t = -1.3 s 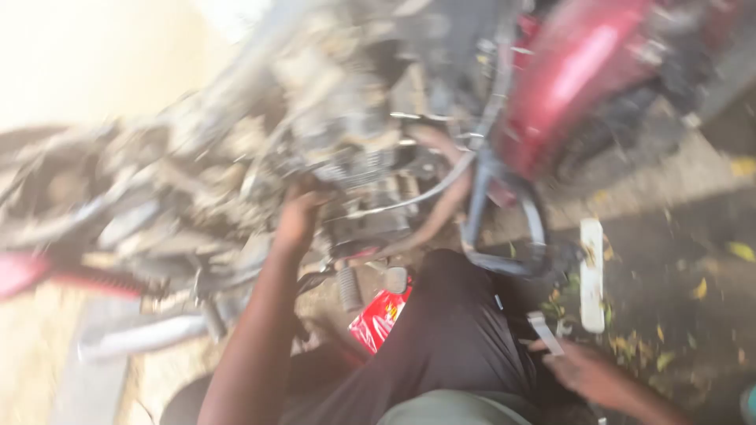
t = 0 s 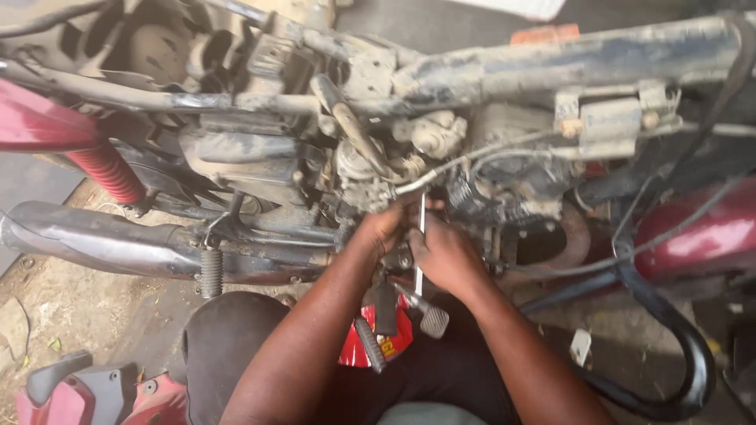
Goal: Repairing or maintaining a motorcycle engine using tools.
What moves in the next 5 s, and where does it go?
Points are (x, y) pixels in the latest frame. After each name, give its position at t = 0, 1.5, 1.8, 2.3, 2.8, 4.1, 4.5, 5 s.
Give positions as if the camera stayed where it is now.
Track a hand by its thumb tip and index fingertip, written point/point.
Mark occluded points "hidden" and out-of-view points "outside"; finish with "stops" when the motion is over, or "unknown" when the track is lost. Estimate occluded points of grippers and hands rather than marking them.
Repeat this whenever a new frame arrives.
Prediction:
silver ring spanner: (421, 246) (434, 259) (426, 260) (424, 254) (424, 251) (453, 262) (441, 271) (435, 274)
left hand: (421, 192)/(430, 195) (426, 192)/(440, 197) (425, 195)/(444, 197) (430, 194)/(450, 198) (433, 196)/(452, 199) (431, 201)/(447, 204) stops
right hand: (417, 234)/(419, 228) (425, 244)/(441, 209) (419, 248)/(435, 210) (422, 245)/(436, 224) (419, 252)/(417, 243) (439, 236)/(433, 232) (429, 250)/(423, 243) (430, 257)/(421, 248)

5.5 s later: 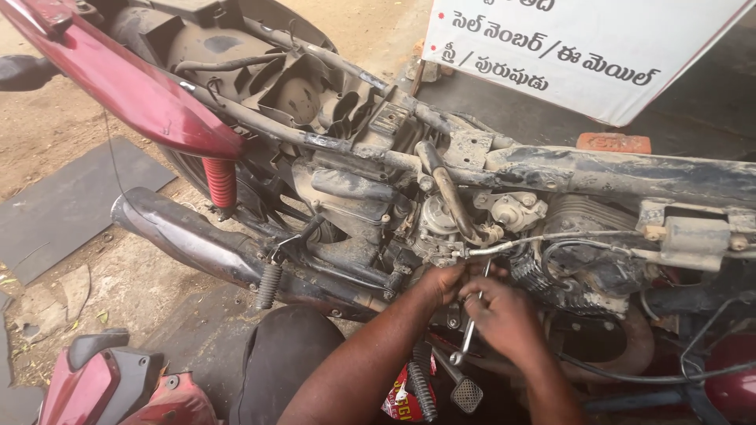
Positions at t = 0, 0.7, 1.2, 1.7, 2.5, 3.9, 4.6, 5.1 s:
silver ring spanner: (474, 314) (493, 312) (486, 316) (483, 320) (476, 315) (471, 316) (485, 317) (487, 317)
right hand: (471, 303)/(467, 294) (486, 286)/(478, 279) (480, 293)/(473, 286) (477, 296)/(471, 287) (474, 291)/(470, 282) (473, 299)/(469, 288) (480, 288)/(476, 281) (481, 286)/(478, 277)

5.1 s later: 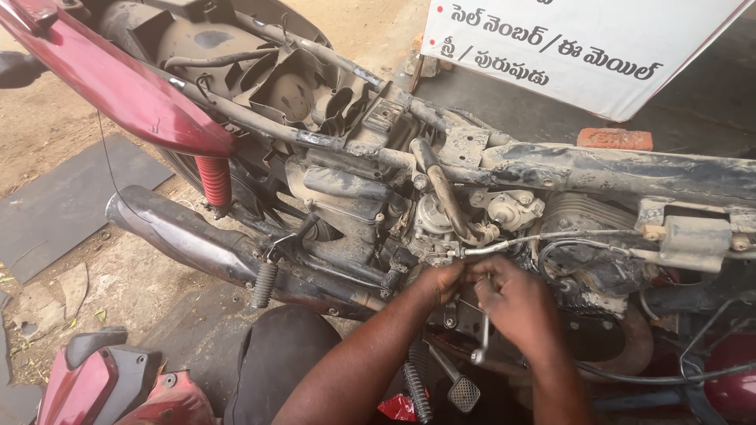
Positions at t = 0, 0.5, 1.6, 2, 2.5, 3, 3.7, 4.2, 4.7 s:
silver ring spanner: (486, 316) (473, 318) (468, 300) (473, 311) (476, 314) (476, 315) (471, 317) stops
left hand: (476, 257)/(488, 259) (475, 253)/(492, 264) (477, 256)/(490, 265) (476, 257)/(487, 270) (477, 255)/(488, 265) (468, 257)/(485, 270) (474, 261)/(486, 276) (475, 262)/(489, 272) (476, 260)/(485, 266)

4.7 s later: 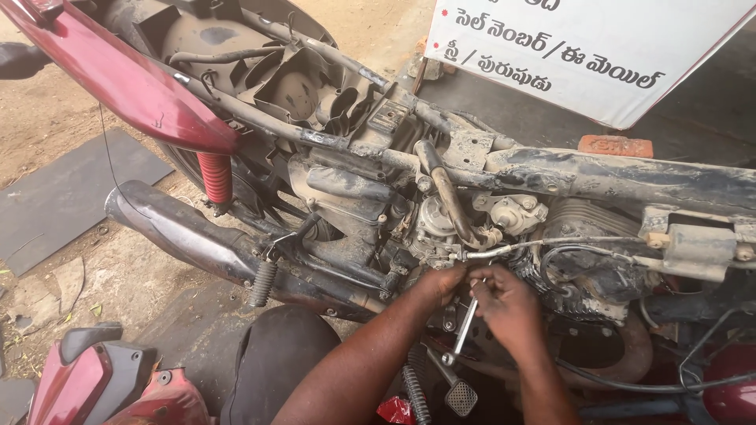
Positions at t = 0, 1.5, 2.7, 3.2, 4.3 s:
silver ring spanner: (469, 315) (502, 317) (475, 308) stops
left hand: (477, 259)/(486, 266) (483, 257)/(491, 275) (479, 253)/(495, 264) (485, 253)/(499, 270) (488, 256)/(501, 271)
right hand: (473, 286)/(471, 278) (483, 282)/(488, 281) (474, 289)/(477, 282) (463, 296)/(471, 292) (469, 292)/(475, 290)

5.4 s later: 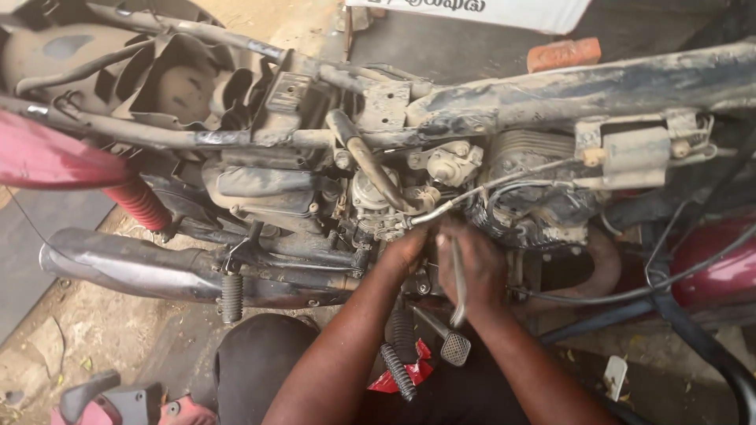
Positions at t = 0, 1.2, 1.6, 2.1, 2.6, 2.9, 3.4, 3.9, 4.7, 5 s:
silver ring spanner: (457, 272) (455, 269) (460, 259) (448, 269) (447, 271) (466, 246) (469, 259) (448, 271) (463, 252) (444, 270)
right hand: (443, 238)/(446, 230) (442, 238)/(446, 233) (441, 234)/(447, 228) (435, 252)/(438, 247) (434, 260)/(436, 255) (451, 229)/(453, 218) (451, 238)/(454, 229) (431, 266)/(438, 259) (450, 234)/(455, 221) (429, 263)/(434, 256)

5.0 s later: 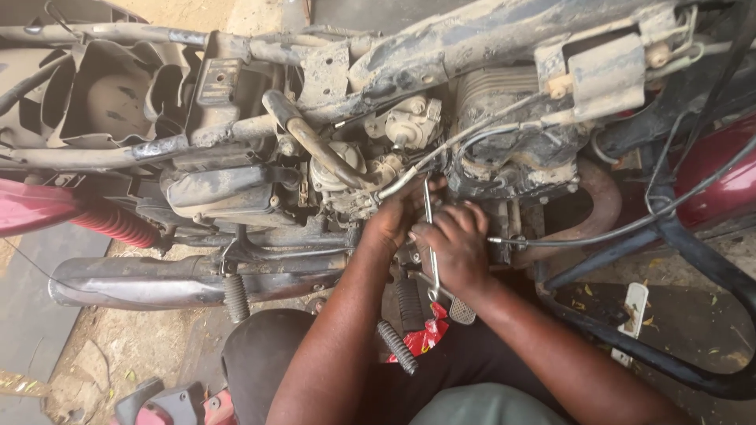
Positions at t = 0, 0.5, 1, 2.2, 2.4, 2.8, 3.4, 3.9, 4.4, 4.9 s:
silver ring spanner: (431, 240) (430, 233) (437, 236) (433, 239) (433, 238) (430, 239) (429, 236) (436, 231) (445, 219) (429, 241)
right hand: (414, 235)/(417, 227) (419, 233)/(422, 227) (425, 207)/(428, 198) (419, 217)/(421, 207) (411, 238)/(418, 231) (415, 216)/(418, 208) (415, 221)/(419, 212) (422, 209)/(425, 196) (424, 206)/(426, 193) (416, 226)/(417, 218)

